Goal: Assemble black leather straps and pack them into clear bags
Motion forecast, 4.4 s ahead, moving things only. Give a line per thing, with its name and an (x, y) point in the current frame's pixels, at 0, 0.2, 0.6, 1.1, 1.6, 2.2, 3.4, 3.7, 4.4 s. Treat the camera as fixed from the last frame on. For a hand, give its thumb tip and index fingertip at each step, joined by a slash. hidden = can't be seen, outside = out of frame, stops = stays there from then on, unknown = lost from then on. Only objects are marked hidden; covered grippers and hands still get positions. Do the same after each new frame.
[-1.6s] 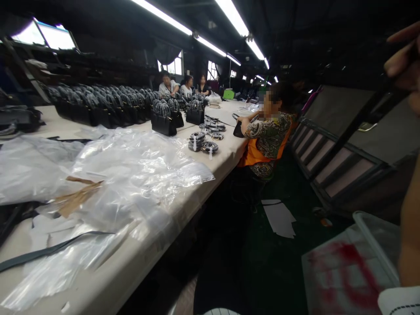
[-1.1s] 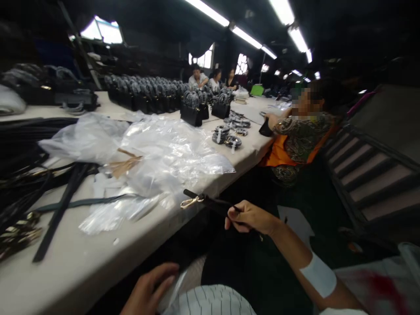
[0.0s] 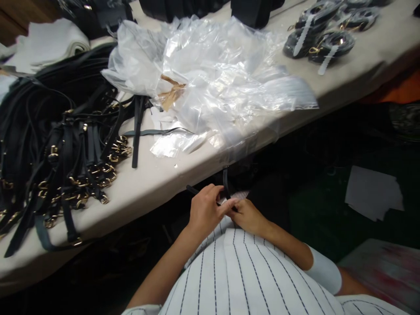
long black leather strap: (196, 192) (206, 185) (233, 193) (235, 193) (229, 177) (226, 182) (235, 195) (232, 196) (229, 204)
short black strap with gold buckle: (226, 186) (237, 180) (206, 193) (185, 192) (192, 192) (188, 203) (196, 200) (192, 197) (203, 204)
left hand: (231, 198)/(225, 195) (233, 190)/(231, 198) (198, 184)/(202, 188) (174, 184)/(179, 187) (172, 180)/(179, 185) (167, 195)/(171, 197) (195, 196)/(201, 193) (189, 192)/(197, 190) (202, 199)/(212, 197)
right hand: (224, 208)/(228, 219) (230, 205)/(230, 211) (242, 201)/(238, 204) (242, 200)/(242, 205) (232, 185)/(229, 188) (231, 193)/(232, 195) (240, 195)/(235, 203) (241, 199)/(239, 210) (230, 201)/(228, 211)

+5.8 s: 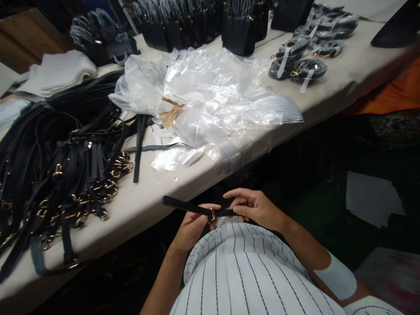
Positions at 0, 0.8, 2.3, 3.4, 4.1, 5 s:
long black leather strap: (223, 213) (222, 219) (244, 202) (246, 205) (253, 227) (259, 230)
short black strap with gold buckle: (209, 220) (203, 220) (220, 216) (219, 211) (225, 206) (228, 214)
left hand: (205, 216)/(214, 207) (203, 218)/(210, 216) (226, 215)/(229, 211) (225, 212)/(228, 212) (228, 210)/(229, 203) (229, 219)/(231, 210)
right hand: (233, 210)/(224, 197) (234, 210)/(227, 203) (230, 207)/(231, 211) (229, 209)/(228, 211) (233, 217)/(228, 214) (234, 222)/(235, 223)

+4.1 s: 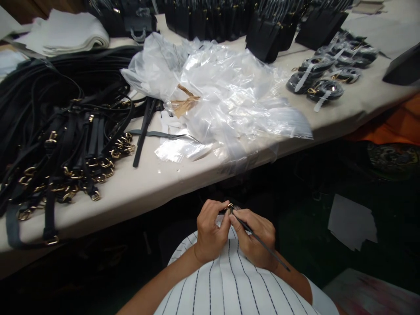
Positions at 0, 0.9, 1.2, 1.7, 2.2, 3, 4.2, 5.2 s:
long black leather strap: (253, 234) (258, 238) (251, 250) (238, 255) (238, 256) (239, 263) (206, 243) (225, 212)
short black strap with gold buckle: (227, 208) (229, 217) (225, 221) (223, 223) (223, 231) (221, 232) (223, 222) (214, 215)
left hand: (228, 212)/(231, 205) (227, 221)/(233, 213) (225, 226)/(230, 216) (225, 224)/(226, 219) (223, 232)/(224, 229) (222, 233)/(225, 226) (223, 222)/(227, 220) (206, 213)/(212, 216)
right hand: (234, 220)/(230, 217) (234, 225)/(235, 226) (230, 233)/(227, 236) (225, 234)/(221, 233) (224, 243)/(222, 245) (226, 244)/(217, 243) (227, 215)/(224, 229) (234, 220)/(226, 211)

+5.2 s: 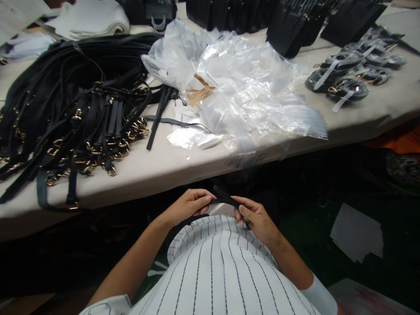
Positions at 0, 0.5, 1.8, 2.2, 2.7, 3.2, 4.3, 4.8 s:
long black leather strap: (230, 199) (262, 195) (242, 209) (246, 206) (249, 203) (255, 193) (243, 188) (233, 189)
short black strap with gold buckle: (220, 201) (225, 198) (226, 205) (223, 197) (213, 196) (211, 197) (208, 196) (225, 199)
left hand: (213, 198)/(217, 202) (194, 208)/(199, 198) (207, 201)/(217, 197) (198, 188)/(207, 184) (184, 183)/(190, 176) (173, 187)/(177, 182) (170, 192)/(173, 190) (217, 201)/(219, 191)
right hand: (239, 208)/(231, 199) (264, 196)/(260, 192) (217, 208)/(213, 202) (247, 195)/(236, 192) (249, 220)/(237, 204) (260, 212)/(251, 200) (247, 206)/(245, 195) (238, 207)/(235, 196)

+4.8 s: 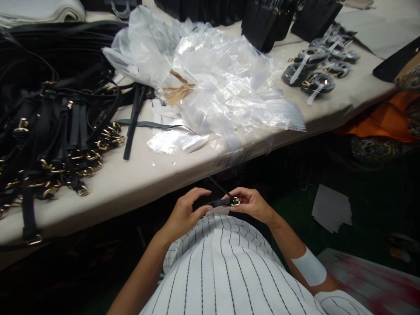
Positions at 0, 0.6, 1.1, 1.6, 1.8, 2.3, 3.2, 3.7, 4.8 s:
long black leather strap: (224, 192) (218, 196) (258, 178) (241, 203) (237, 207) (239, 205) (250, 212) (255, 216) (219, 214)
short black strap with gold buckle: (218, 203) (220, 208) (227, 200) (218, 220) (211, 222) (215, 228) (219, 223) (220, 218) (203, 214)
left hand: (210, 206)/(211, 195) (229, 214)/(227, 206) (197, 214)/(203, 215) (201, 235)/(207, 219) (207, 231)/(204, 218) (206, 223)/(205, 224) (208, 216)/(215, 211) (205, 220)/(206, 215) (211, 219)/(216, 209)
right hand: (232, 210)/(228, 197) (232, 216)/(226, 201) (258, 189)/(255, 185) (235, 205)/(230, 194) (209, 236)/(199, 217) (208, 234)/(204, 226) (218, 230)/(213, 218) (267, 198)/(263, 190) (229, 214)/(225, 220)

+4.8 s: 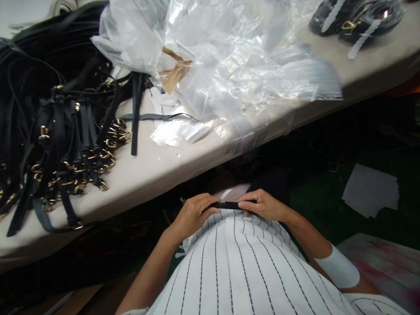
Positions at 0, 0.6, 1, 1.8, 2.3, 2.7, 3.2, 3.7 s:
long black leather strap: (228, 206) (238, 211) (231, 215) (225, 211) (227, 215) (227, 217) (228, 221) (226, 223)
short black strap with gold buckle: (211, 206) (219, 212) (217, 213) (215, 211) (217, 215) (218, 217) (219, 222) (218, 224)
left hand: (220, 211)/(225, 201) (225, 216)/(230, 208) (225, 216)/(228, 208) (222, 214)/(225, 204) (230, 222)/(229, 211) (229, 222)/(231, 210) (231, 226)/(233, 215) (230, 228)/(232, 215)
right hand: (239, 205)/(236, 210) (237, 198)/(229, 206) (242, 202)/(232, 216) (232, 213)/(229, 209) (237, 214)/(242, 217) (234, 215)/(242, 217) (235, 219)/(239, 222) (233, 222)/(236, 224)

